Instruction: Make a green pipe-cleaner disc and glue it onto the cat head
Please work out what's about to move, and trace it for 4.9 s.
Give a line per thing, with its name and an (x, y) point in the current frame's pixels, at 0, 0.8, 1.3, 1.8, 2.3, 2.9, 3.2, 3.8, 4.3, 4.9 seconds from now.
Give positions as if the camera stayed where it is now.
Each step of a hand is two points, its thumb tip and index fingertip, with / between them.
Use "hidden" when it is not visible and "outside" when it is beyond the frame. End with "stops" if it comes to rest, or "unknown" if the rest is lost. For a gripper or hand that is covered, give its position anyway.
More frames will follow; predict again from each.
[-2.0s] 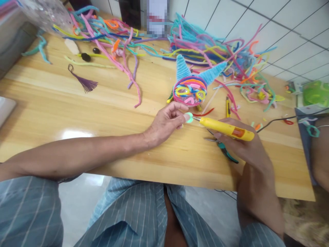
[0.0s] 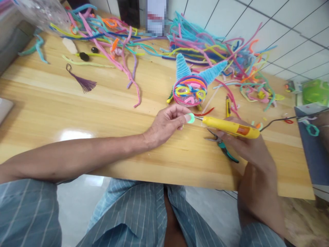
yellow hot glue gun: (231, 128) (232, 127) (232, 127) (232, 127) (232, 126) (233, 126) (233, 126) (232, 126) (239, 125) (244, 125)
right hand: (216, 133)/(217, 132) (214, 133)/(219, 131) (214, 133)/(219, 131) (214, 133)/(221, 134) (216, 131)/(221, 134) (216, 131)/(219, 132) (216, 130)/(222, 133) (215, 131)/(219, 132) (217, 132)/(219, 130) (221, 132)/(223, 130)

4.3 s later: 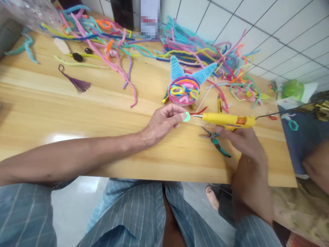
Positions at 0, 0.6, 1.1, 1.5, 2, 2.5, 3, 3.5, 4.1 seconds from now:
green pipe-cleaner disc: (186, 117) (187, 118) (191, 122) (189, 120) (188, 116) (188, 113) (189, 116) (189, 117) (190, 118)
yellow hot glue gun: (229, 121) (233, 121) (321, 138) (276, 136) (278, 139) stops
left hand: (194, 116)/(185, 114) (195, 118)/(186, 115) (196, 122)/(187, 119) (196, 120)/(187, 118) (194, 114)/(186, 114) (192, 112)/(185, 112) (193, 114)/(185, 116) (192, 115)/(186, 117) (194, 120)/(189, 121)
right hand: (210, 129)/(213, 127) (214, 129)/(216, 127) (293, 134)/(299, 141) (264, 136)/(274, 143) (189, 125)/(193, 124) (186, 115)/(190, 117) (188, 117)/(191, 120) (188, 119)/(191, 121) (190, 115)/(195, 119)

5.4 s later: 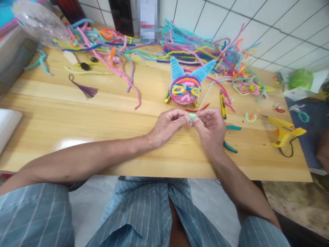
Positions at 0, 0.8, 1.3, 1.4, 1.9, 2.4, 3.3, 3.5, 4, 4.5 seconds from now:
green pipe-cleaner disc: (192, 117) (192, 117) (194, 117) (194, 118) (187, 122) (184, 122) (184, 123) (184, 124) (184, 121) (181, 120)
left hand: (197, 117)/(191, 121) (198, 115)/(189, 121) (185, 109)/(181, 114) (189, 114)/(183, 117) (189, 122)/(181, 124) (187, 119)/(181, 126) (185, 121)/(181, 126) (184, 122)/(181, 127) (185, 120)/(181, 125) (182, 118)/(179, 123)
right hand: (191, 116)/(200, 116) (190, 117)/(199, 115) (193, 117)/(201, 115) (193, 118)/(201, 116) (187, 121)/(191, 120) (183, 123)/(189, 122) (183, 123)/(190, 123) (184, 124)/(189, 123) (183, 121)/(189, 121) (182, 121)/(186, 120)

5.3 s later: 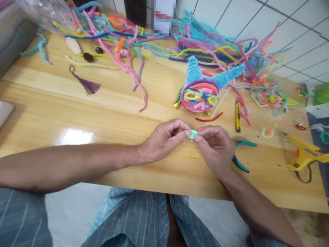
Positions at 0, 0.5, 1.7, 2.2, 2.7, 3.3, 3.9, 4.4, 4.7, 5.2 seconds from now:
green pipe-cleaner disc: (193, 134) (193, 133) (194, 133) (193, 134) (194, 134) (200, 144) (198, 141) (197, 140) (195, 137) (195, 135)
left hand: (194, 133)/(190, 137) (196, 131)/(189, 136) (197, 133)/(190, 137) (196, 134)/(190, 137) (194, 134)/(190, 138) (193, 148)/(194, 146) (193, 145)/(195, 144) (193, 142)/(191, 143) (192, 138)/(190, 139) (193, 136)/(190, 138)
right hand: (194, 135)/(198, 135) (194, 134)/(199, 132) (193, 135)/(198, 134) (193, 136)/(197, 135) (193, 137)/(197, 137) (196, 143)/(199, 142) (196, 142)/(197, 141) (200, 141)/(200, 138) (200, 138)/(199, 135) (194, 136)/(195, 140)

